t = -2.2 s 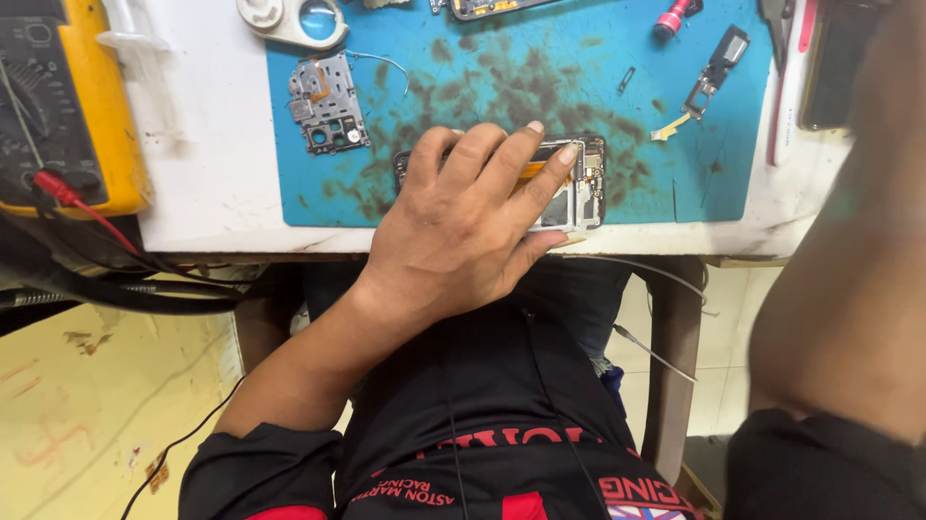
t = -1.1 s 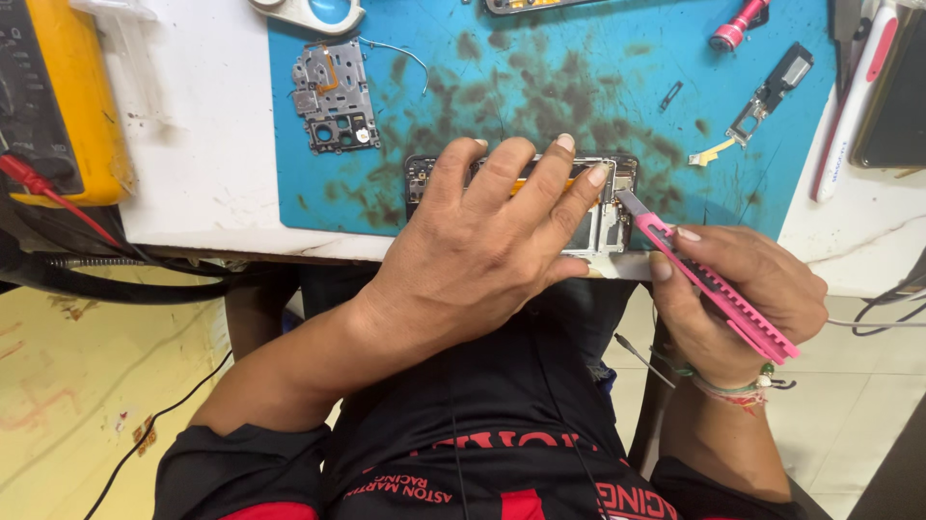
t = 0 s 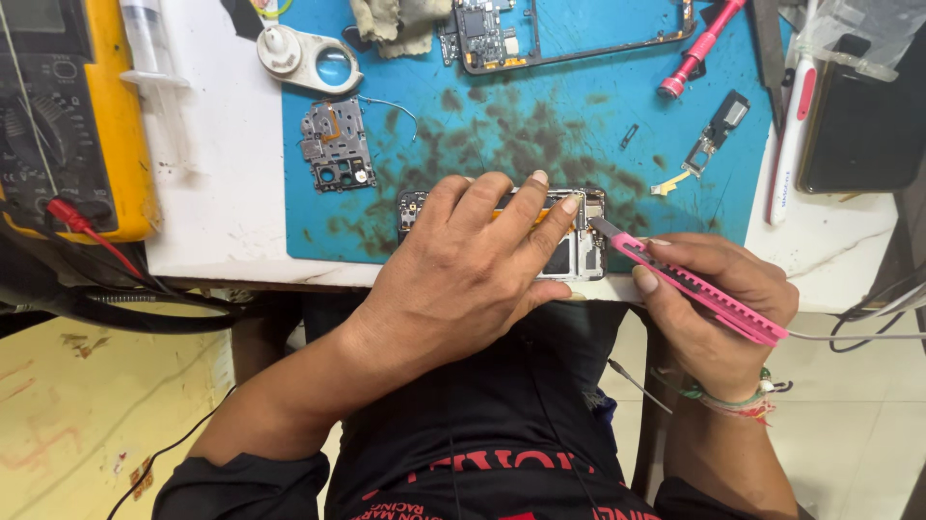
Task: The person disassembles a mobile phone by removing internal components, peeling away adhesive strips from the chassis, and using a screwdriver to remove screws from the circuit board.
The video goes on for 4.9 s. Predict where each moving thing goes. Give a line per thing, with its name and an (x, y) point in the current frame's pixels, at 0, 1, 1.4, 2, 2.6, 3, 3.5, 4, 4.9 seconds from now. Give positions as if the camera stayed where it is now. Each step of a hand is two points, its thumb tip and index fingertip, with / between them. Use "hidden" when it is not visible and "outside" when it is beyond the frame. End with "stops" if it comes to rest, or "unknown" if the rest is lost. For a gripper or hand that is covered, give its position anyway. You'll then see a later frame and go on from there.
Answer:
pink utility knife: (694, 285) (706, 266) (704, 260) (734, 268) (720, 269) (721, 262) (736, 277) (646, 337) (684, 355)
right hand: (642, 270)/(657, 246) (654, 262)/(664, 231) (659, 255)/(669, 221) (690, 255)/(698, 227) (663, 252)/(672, 238) (664, 248)/(671, 228) (691, 259)/(691, 234) (598, 297)/(617, 289) (628, 312)/(650, 300)

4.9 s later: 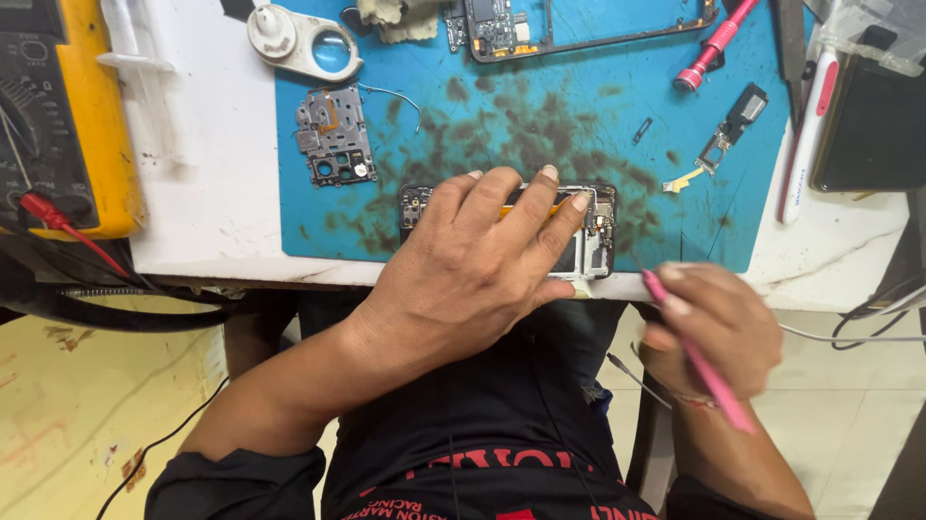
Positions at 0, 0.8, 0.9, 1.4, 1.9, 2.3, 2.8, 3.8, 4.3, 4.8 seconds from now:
pink utility knife: (694, 351) (594, 315) (601, 322) (701, 136) (805, 244) (658, 213) (670, 346) (619, 336) (656, 348) (638, 330)
right hand: (637, 306)/(660, 294) (585, 247)/(604, 246) (587, 251)/(612, 255) (693, 125)/(705, 111) (733, 185)/(748, 174) (624, 183)/(640, 154) (624, 293)/(651, 273) (584, 291)/(598, 285) (603, 303)/(628, 284) (590, 286)/(611, 270)

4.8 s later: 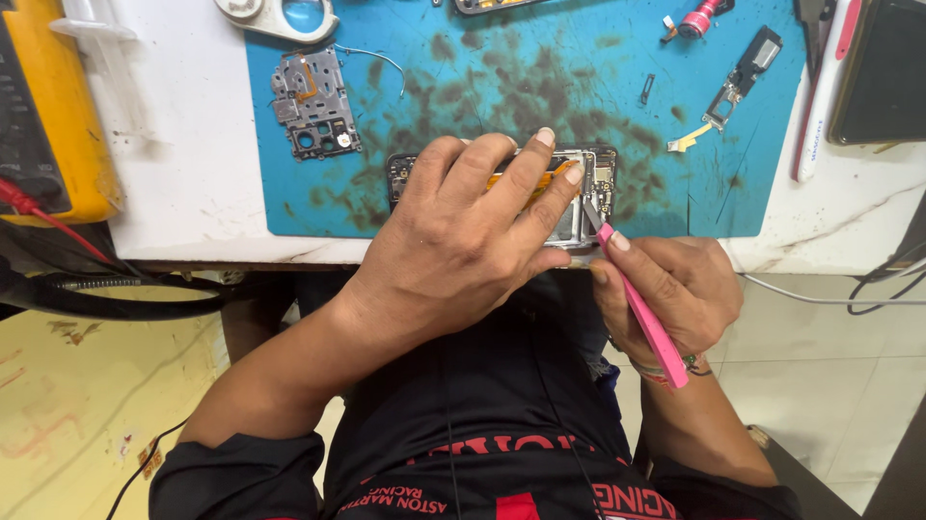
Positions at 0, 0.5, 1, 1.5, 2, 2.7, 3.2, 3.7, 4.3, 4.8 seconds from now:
pink utility knife: (641, 305) (633, 302) (653, 325) (623, 272) (652, 297) (624, 299) (620, 278) (614, 334) (621, 311) (616, 323)
small circuit board with SIM slot: (603, 181) (603, 181) (603, 181) (607, 185) (607, 182) (609, 169) (607, 145) (597, 187) (580, 202) (577, 212)
left hand: (562, 262)/(567, 161) (566, 264)/(569, 160) (561, 265)/(574, 169) (565, 263)/(572, 166) (564, 264)/(572, 168) (564, 268)/(571, 164) (556, 265)/(563, 167) (544, 232)/(529, 168) (541, 202)/(547, 157) (544, 194)/(544, 156)
right hand: (591, 260)/(613, 242) (584, 257)/(605, 243) (610, 295)/(633, 268) (592, 203)/(639, 181) (617, 202)/(654, 206) (603, 188)/(641, 212) (613, 147)/(654, 196) (592, 214)/(629, 245) (564, 228)/(604, 213) (557, 237)/(600, 234)

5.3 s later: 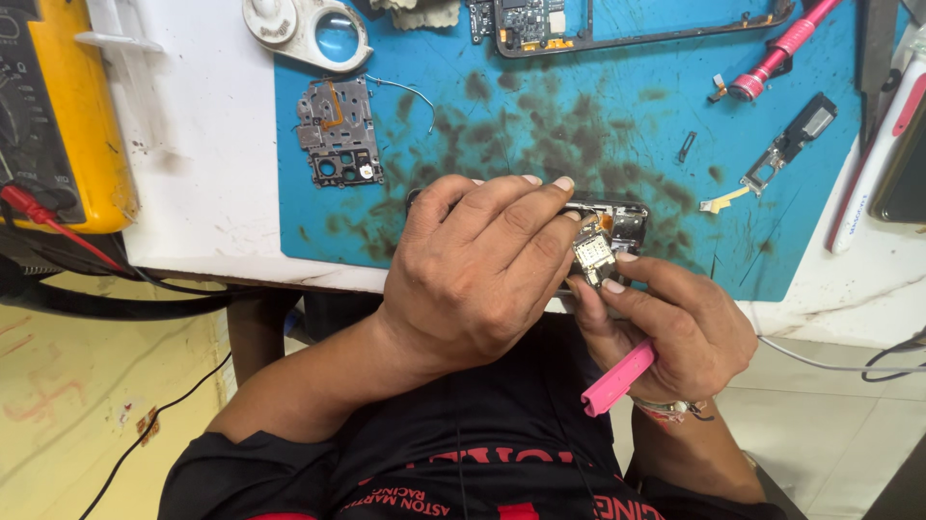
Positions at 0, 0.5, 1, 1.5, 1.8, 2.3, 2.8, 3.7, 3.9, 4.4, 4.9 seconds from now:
pink utility knife: (621, 377) (619, 379) (621, 381) (614, 382) (614, 384) (536, 379) (650, 381) (661, 214) stops
red precision screwdriver: (781, 51) (781, 51) (781, 51) (781, 51) (781, 51) (781, 51) (781, 51) (781, 51) (781, 51) outside outside
small circuit board with SIM slot: (595, 257) (593, 257) (593, 257) (599, 263) (593, 255) (562, 230) (560, 230) (553, 224) (560, 227) stops
left hand: (559, 246)/(567, 211) (561, 246)/(570, 211) (570, 244)/(571, 210) (555, 271)/(566, 217) (556, 268)/(572, 210) (513, 316)/(555, 234) (535, 309)/(555, 229) (537, 313)/(546, 237) (535, 318)/(549, 246) (527, 325)/(540, 249) (533, 326)/(542, 250)
right hand: (571, 279)/(616, 287) (572, 280)/(615, 287) (573, 284)/(615, 289) (580, 281)/(609, 291) (570, 282)/(604, 287) (523, 288)/(537, 274) (618, 276)/(644, 273) (851, 197)/(873, 179) (810, 158)/(817, 140) (873, 64)/outside outside

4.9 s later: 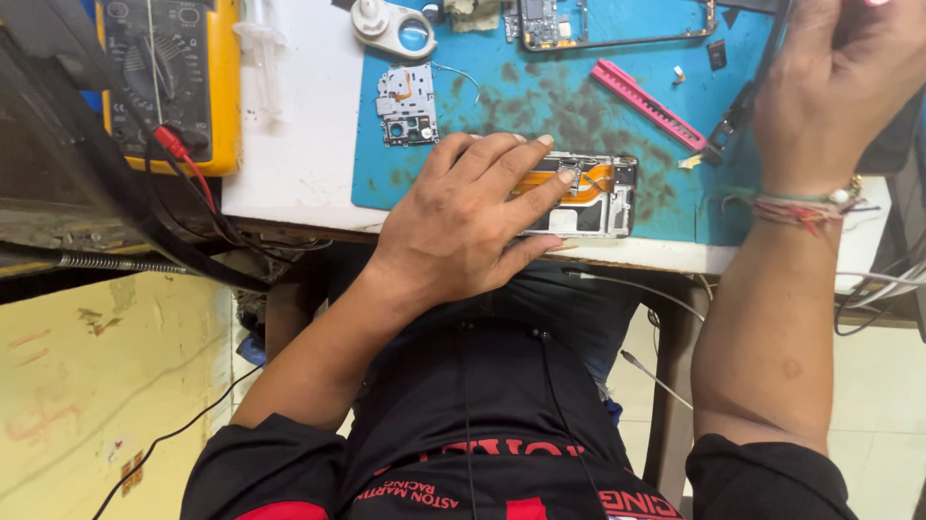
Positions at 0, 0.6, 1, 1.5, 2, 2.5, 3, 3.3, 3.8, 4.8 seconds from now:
pink utility knife: (650, 105) (650, 105) (650, 105) (625, 96) (701, 45) stops
red precision screwdriver: (872, 4) (861, 47) (828, 158) (667, 170) (728, 230) (731, 213) (746, 212) (736, 211) (721, 215) (664, 233)
clear plastic syringe: (262, 43) (262, 43) (262, 43) (262, 43) (262, 43) (256, 31) (251, 18) (249, 16) (447, 159) (482, 197)
left hand: (556, 242)/(562, 175) (555, 242)/(559, 174) (553, 243)/(559, 171) (553, 246)/(561, 179) (552, 247)/(562, 177) (355, 84)/(309, 17) (264, 75)/(229, 28) (264, 70)/(226, 21) (419, 177)/(420, 148) (455, 189)/(452, 179)
right hand: outside outside (839, 105)/(776, 88) (675, 118)/(673, 108) (722, 190)/(702, 151) (763, 208)/(709, 155) (802, 216)/(740, 163) (747, 184)/(733, 172) (686, 188)/(705, 172) (612, 216)/(626, 204)

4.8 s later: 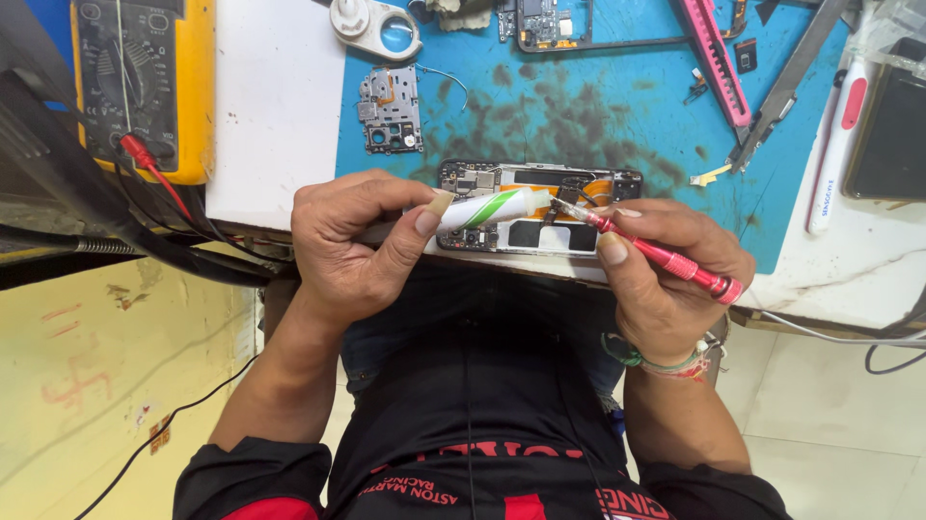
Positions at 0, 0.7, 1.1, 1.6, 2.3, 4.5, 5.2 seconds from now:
red precision screwdriver: (666, 259) (721, 270) (642, 290) (635, 282) (635, 285) (748, 84) (748, 84)
clear plastic syringe: (470, 212) (270, 96) (289, 96) stops
left hand: (437, 207)/(436, 195) (346, 154)/(308, 113) (564, 258)/(551, 193) (563, 253)/(548, 192) (560, 254)/(550, 192) (556, 259)/(556, 192) (556, 254)/(559, 189)
right hand: (609, 239)/(625, 226) (687, 245)/(703, 227) (614, 241)/(631, 235) (602, 239)/(622, 231) (601, 230)/(618, 223) unknown

